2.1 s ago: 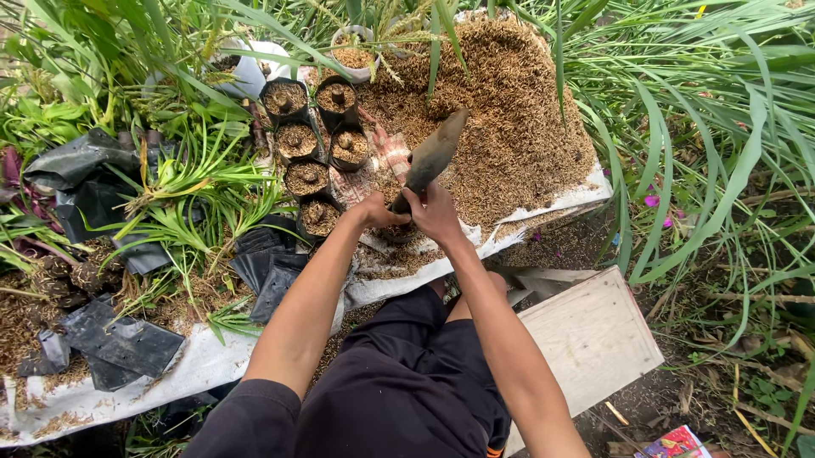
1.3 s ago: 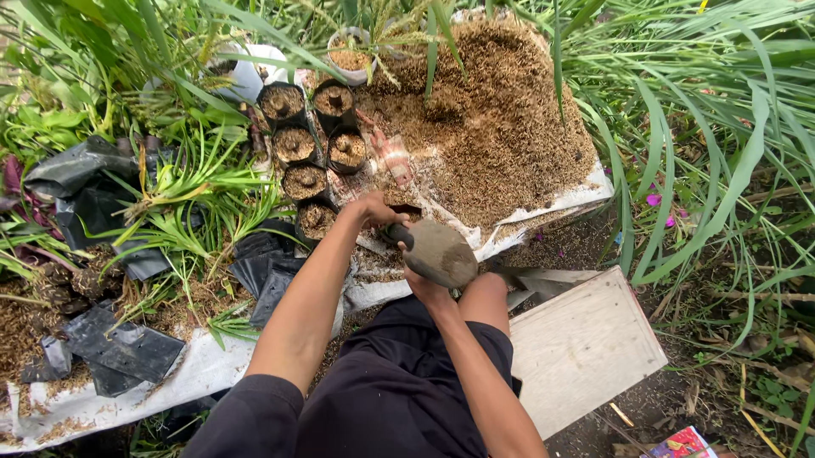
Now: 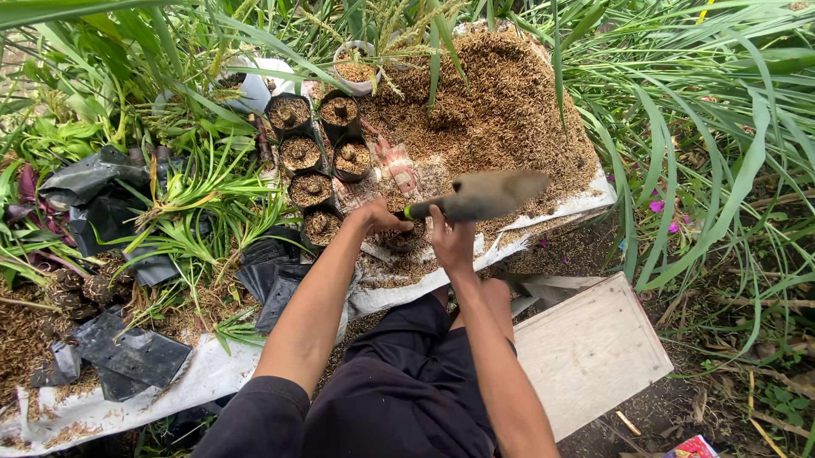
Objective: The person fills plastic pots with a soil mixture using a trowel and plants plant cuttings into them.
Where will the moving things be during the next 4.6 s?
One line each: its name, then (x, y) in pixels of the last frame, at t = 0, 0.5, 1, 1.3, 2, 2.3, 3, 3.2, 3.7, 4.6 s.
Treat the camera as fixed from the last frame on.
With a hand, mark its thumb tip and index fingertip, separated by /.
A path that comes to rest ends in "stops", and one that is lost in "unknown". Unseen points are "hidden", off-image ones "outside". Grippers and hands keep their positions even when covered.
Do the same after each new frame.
black garden trowel with green accents: (456, 205) (432, 244) (437, 218) (434, 209) (494, 221) (498, 220) (486, 204) (482, 198) (408, 246) (403, 226)
filled black polybag pot with cutting: (400, 230) (403, 227) (403, 230) (402, 232) (401, 231) (404, 229) (379, 206) (382, 199) (361, 252) (349, 271)
left hand: (407, 228)/(384, 212) (409, 222)/(385, 207) (409, 224)/(387, 207) (408, 226)/(385, 210) (413, 254)/(375, 213) (423, 250)/(387, 214) (392, 214)/(355, 193) (399, 211)/(359, 191) (382, 254)/(334, 230) (376, 277)/(329, 245)
right hand: (431, 205)/(432, 198) (408, 240)/(419, 235) (430, 228)/(425, 221) (414, 210)/(411, 209) (494, 241)/(499, 229) (494, 242)/(500, 232) (485, 228)/(492, 220) (480, 223)/(491, 217) (420, 254)/(423, 265) (416, 240)/(417, 246)

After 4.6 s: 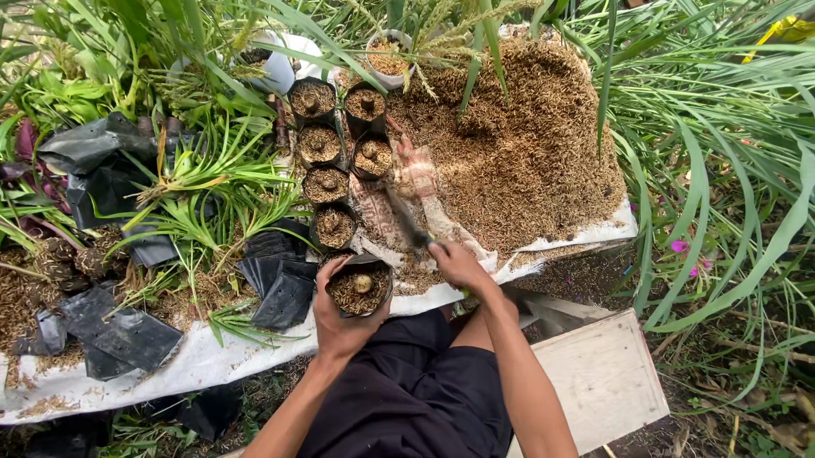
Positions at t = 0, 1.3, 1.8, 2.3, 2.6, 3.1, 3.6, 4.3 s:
black garden trowel with green accents: (416, 235) (409, 263) (428, 215) (436, 242) (414, 301) (462, 291) (509, 249) (496, 217)
filled black polybag pot with cutting: (359, 288) (364, 346) (366, 351) (365, 363) stops
left hand: (387, 297)/(341, 258) (389, 358)/(354, 310) (392, 368)/(357, 314) (389, 380)/(358, 327) stops
right hand: (429, 253)/(427, 257) (425, 271)/(428, 285) (436, 224)/(439, 244) (449, 254)/(453, 274) (430, 308)/(445, 319) (484, 306)/(481, 298) (527, 260)/(521, 264) (508, 233)/(509, 250)

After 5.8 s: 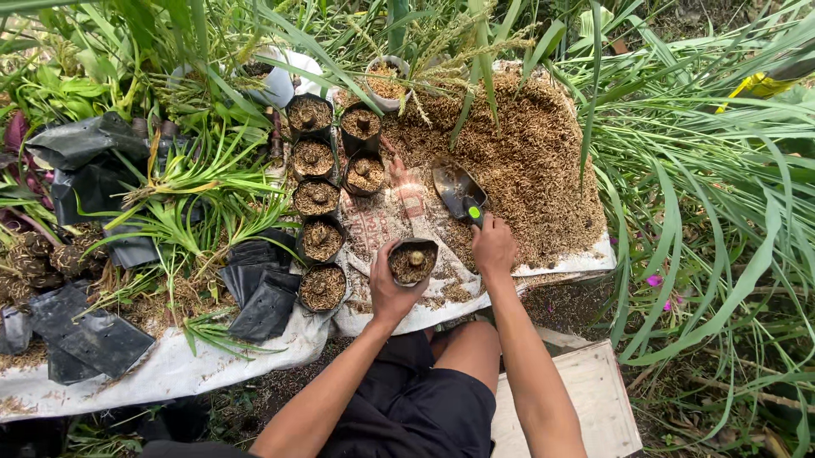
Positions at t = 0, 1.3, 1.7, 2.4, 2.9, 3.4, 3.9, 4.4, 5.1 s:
filled black polybag pot with cutting: (413, 261) (370, 216) stops
empty black plastic polybag: (266, 309) (266, 309) (266, 309) (266, 309) (266, 309) (266, 309) (270, 299) (262, 260) (484, 355)
left hand: (426, 276)/(395, 240) (386, 231)/(348, 216) (388, 232)/(346, 219) (401, 261)/(373, 253) (495, 285)/(503, 263) (503, 300)/(529, 285) (275, 324)/(240, 300) (256, 285)/(258, 280) (459, 374)/(465, 354)
right hand: (473, 227)/(484, 220) (389, 219)/(386, 208) (390, 221)/(386, 211) (425, 224)/(419, 212) (531, 297)/(511, 262) (562, 367)/(555, 299) (467, 324)/(476, 306) (479, 328)/(488, 310) (527, 378)/(525, 375)

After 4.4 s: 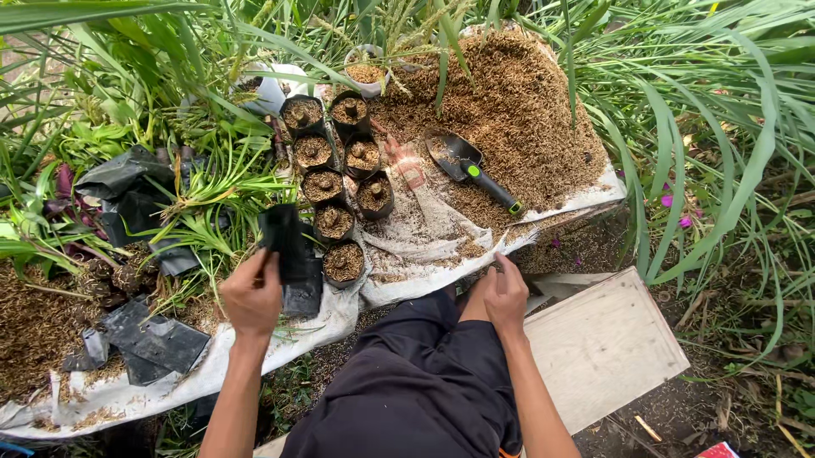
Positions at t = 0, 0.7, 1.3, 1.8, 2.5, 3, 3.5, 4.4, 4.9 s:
empty black plastic polybag: (283, 242) (494, 286) (501, 255) (486, 257) (484, 242) (489, 246) (490, 257) stops
left hand: (280, 259)/(281, 255) (471, 304)/(474, 285) (509, 268)/(492, 270) (503, 261)/(469, 267) (497, 250)/(480, 257) (508, 201)/(494, 230) (515, 245)/(502, 258) (506, 267)/(499, 257) (500, 267)/(505, 254)
right hand: (490, 269)/(495, 252) (532, 292)/(529, 288) (541, 271)/(545, 263) (503, 259)/(495, 257) (498, 251)/(492, 248) (516, 256)/(515, 248) (513, 261)/(510, 261) (511, 264)/(514, 256) (516, 265)/(518, 260)

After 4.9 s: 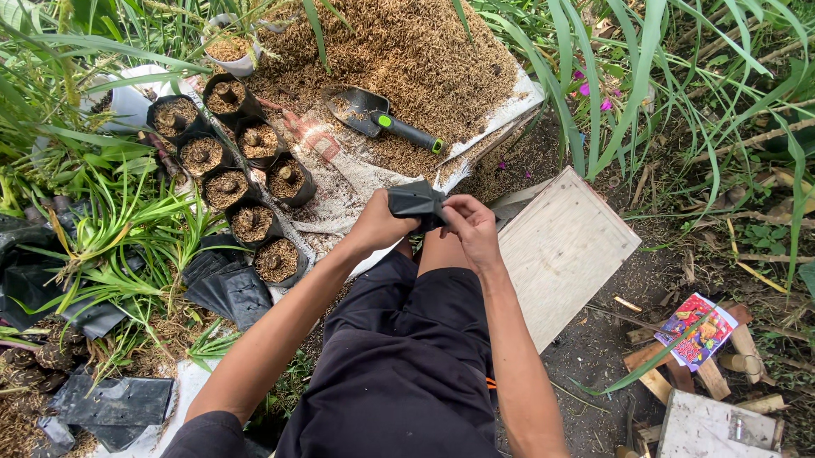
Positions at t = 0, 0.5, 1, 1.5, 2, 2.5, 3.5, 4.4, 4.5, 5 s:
left hand: (426, 216)/(429, 201) (434, 201)/(417, 203) (424, 210)/(425, 210) (438, 223)/(435, 212) (427, 213)/(424, 204) (422, 175)/(418, 202) (438, 211)/(431, 202) (415, 204)/(418, 206) (420, 208)/(422, 207) (421, 245)/(425, 199)
right hand: (445, 208)/(446, 201) (436, 213)/(436, 204) (441, 209)/(445, 206) (449, 201)/(440, 209) (435, 215)/(442, 200) (443, 204)/(442, 205) (454, 197)/(437, 216) (444, 206)/(441, 203) (444, 206)/(439, 204) (440, 208)/(436, 209)

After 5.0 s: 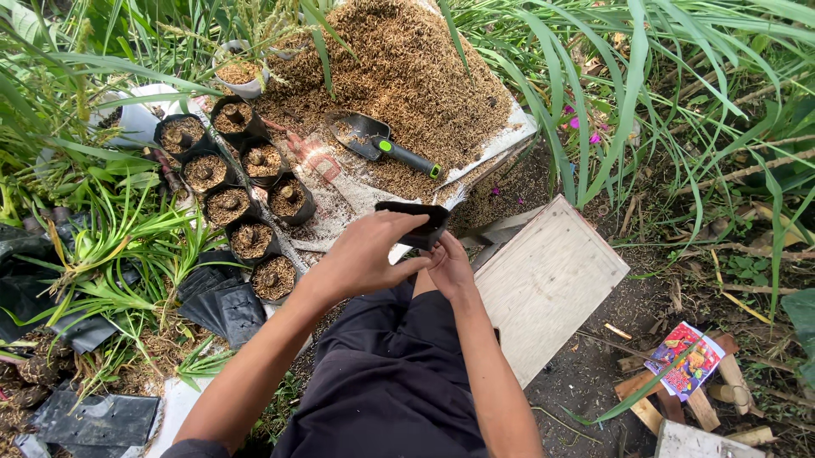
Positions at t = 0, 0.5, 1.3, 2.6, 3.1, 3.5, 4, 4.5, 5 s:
empty black plastic polybag: (415, 224) (421, 237) (406, 233) (442, 202) (433, 199) (400, 189) (379, 202) (408, 189) (398, 225)
left hand: (419, 262)/(424, 218) (424, 263)/(423, 206) (410, 244)/(411, 208) (397, 206)/(403, 198) (395, 197)/(402, 193) (393, 213)/(392, 209) (405, 220)/(405, 215) (369, 229)/(372, 220) (388, 240)/(381, 243)
right hand: (437, 228)/(432, 228) (447, 232)/(438, 227) (420, 225)/(412, 222) (423, 220)/(418, 213) (437, 200)/(433, 187) (463, 189)/(462, 166) (405, 222)/(406, 199) (429, 210)/(424, 205) (432, 214)/(427, 215)

